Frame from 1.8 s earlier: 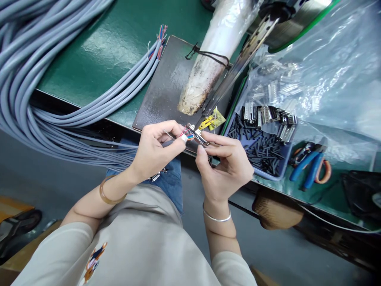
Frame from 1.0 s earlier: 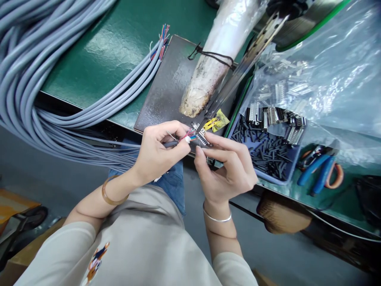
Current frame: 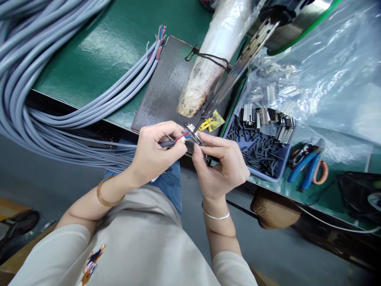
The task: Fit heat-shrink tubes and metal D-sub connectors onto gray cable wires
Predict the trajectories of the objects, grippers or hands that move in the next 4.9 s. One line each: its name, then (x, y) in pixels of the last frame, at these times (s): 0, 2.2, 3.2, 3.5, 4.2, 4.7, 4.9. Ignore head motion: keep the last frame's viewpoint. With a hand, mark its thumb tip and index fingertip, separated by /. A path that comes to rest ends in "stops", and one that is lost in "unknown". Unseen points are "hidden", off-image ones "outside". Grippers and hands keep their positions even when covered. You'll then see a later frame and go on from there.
gray cable end with metal D-sub connector: (192, 134) (191, 145) (191, 133) (191, 133) (192, 132) (190, 135) (190, 132)
left hand: (184, 141)/(180, 148) (184, 149)/(176, 155) (187, 140)/(180, 148) stops

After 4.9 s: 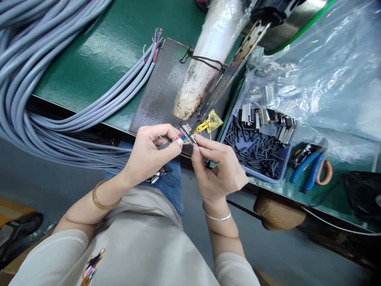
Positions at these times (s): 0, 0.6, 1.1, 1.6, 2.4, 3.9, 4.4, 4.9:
gray cable end with metal D-sub connector: (187, 134) (189, 132) (187, 137) (183, 146) (180, 139) (184, 139) (184, 135) (190, 132)
thin silver solder wire: (210, 127) (208, 123) (211, 125) (209, 130) (207, 132) (221, 130) (212, 124) (212, 123)
left hand: (184, 143)/(178, 150) (185, 138)/(178, 146) (186, 146)/(176, 144) (183, 150)/(180, 148) (182, 148)/(178, 147) (188, 149)/(177, 149) (178, 144)/(181, 144) (182, 139)/(186, 142)
right hand: (193, 148)/(194, 154) (192, 145)/(196, 150) (192, 148)/(196, 155) (191, 153)/(193, 157) (188, 151)/(188, 153) (237, 167)/(245, 155) (189, 148)/(190, 154) (192, 145)/(193, 148)

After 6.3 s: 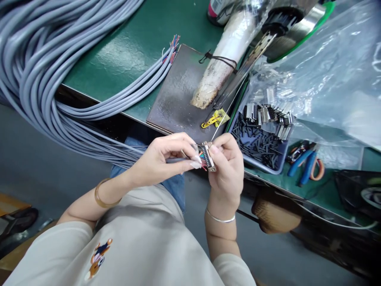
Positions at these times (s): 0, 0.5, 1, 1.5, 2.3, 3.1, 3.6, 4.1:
gray cable end with metal D-sub connector: (206, 156) (197, 141) (201, 126) (203, 121) (203, 126) (203, 120) (201, 124) (195, 172)
thin silver solder wire: (219, 126) (224, 131) (222, 119) (222, 116) (222, 117) (220, 116) (219, 118) (280, 129)
left hand: (201, 167)/(198, 168) (195, 147)/(185, 146) (198, 132)/(190, 133) (202, 126)/(193, 129) (201, 136)/(198, 135) (195, 128)/(195, 134) (194, 134)/(197, 135) (187, 183)/(184, 183)
right hand: (208, 147)/(212, 155) (214, 155)/(223, 151) (205, 142)/(206, 148) (206, 136)/(208, 142) (206, 139)/(208, 143) (205, 134)/(207, 137) (204, 137)/(207, 140) (269, 154)/(263, 159)

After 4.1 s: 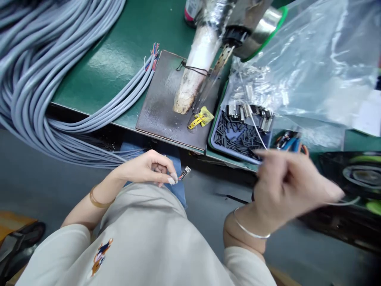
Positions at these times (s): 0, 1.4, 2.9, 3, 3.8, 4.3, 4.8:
gray cable end with metal D-sub connector: (185, 172) (184, 151) (181, 153) (181, 153) (180, 149) (178, 140) (183, 126)
thin silver solder wire: (255, 126) (218, 123) (209, 126) (211, 123) (208, 126) (208, 124) (210, 112)
left hand: (177, 184)/(176, 184) (191, 163)/(180, 159) (179, 162)/(177, 155) (180, 162)/(175, 157) (185, 163)/(177, 159) (183, 150)/(174, 149) (186, 134)/(175, 135)
right hand: (248, 149)/(244, 154) (202, 147)/(199, 152) (187, 158)/(184, 158) (195, 154)/(194, 144) (185, 159)/(182, 155) (217, 148)/(220, 146) (194, 140)/(200, 145)

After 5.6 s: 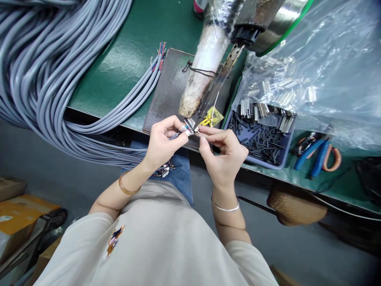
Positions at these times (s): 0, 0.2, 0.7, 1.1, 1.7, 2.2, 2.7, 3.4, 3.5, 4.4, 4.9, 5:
gray cable end with metal D-sub connector: (190, 127) (192, 126) (191, 127) (190, 127) (190, 131) (189, 139) (186, 147) (187, 156) (187, 155) (188, 165) stops
thin silver solder wire: (214, 108) (213, 109) (216, 109) (212, 112) (215, 111) (218, 122) (216, 126) (214, 132) (213, 134) stops
left hand: (193, 133)/(183, 134) (192, 131)/(184, 133) (190, 135)/(183, 135) (189, 134)/(183, 136) (189, 138)/(183, 140) (182, 150)/(184, 143) (181, 159)/(177, 150) (183, 165)/(181, 159) (181, 162)/(179, 162) (177, 168)/(181, 168) (176, 167)/(178, 165) (177, 167)/(178, 160)
right hand: (199, 138)/(201, 141) (199, 135)/(198, 137) (197, 138)/(199, 144) (195, 136)/(196, 141) (195, 142)/(196, 148) (201, 147)/(200, 151) unknown

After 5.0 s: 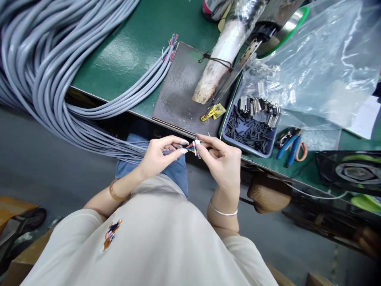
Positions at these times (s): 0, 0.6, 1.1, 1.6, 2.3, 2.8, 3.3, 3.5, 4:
gray cable end with metal D-sub connector: (196, 148) (196, 143) (201, 142) (197, 142) (196, 143) (194, 147) (192, 151) (190, 167) hidden
thin silver solder wire: (224, 123) (223, 119) (223, 118) (223, 120) (222, 120) (221, 121) (220, 122) (223, 118) (233, 121)
left hand: (188, 152)/(187, 146) (191, 152)/(189, 145) (191, 146)/(187, 142) (190, 147)/(186, 145) (190, 148)/(186, 145) (186, 148)/(184, 146) (185, 153)/(186, 152) (183, 166)/(185, 166) (156, 81)/(149, 83)
right hand: (197, 145)/(195, 137) (197, 144)/(197, 139) (209, 138)/(203, 134) (198, 147)/(198, 133) (200, 145)/(197, 135) (197, 144)/(194, 142) (194, 143)/(195, 150) (213, 140)/(207, 142) (232, 152)/(223, 148)

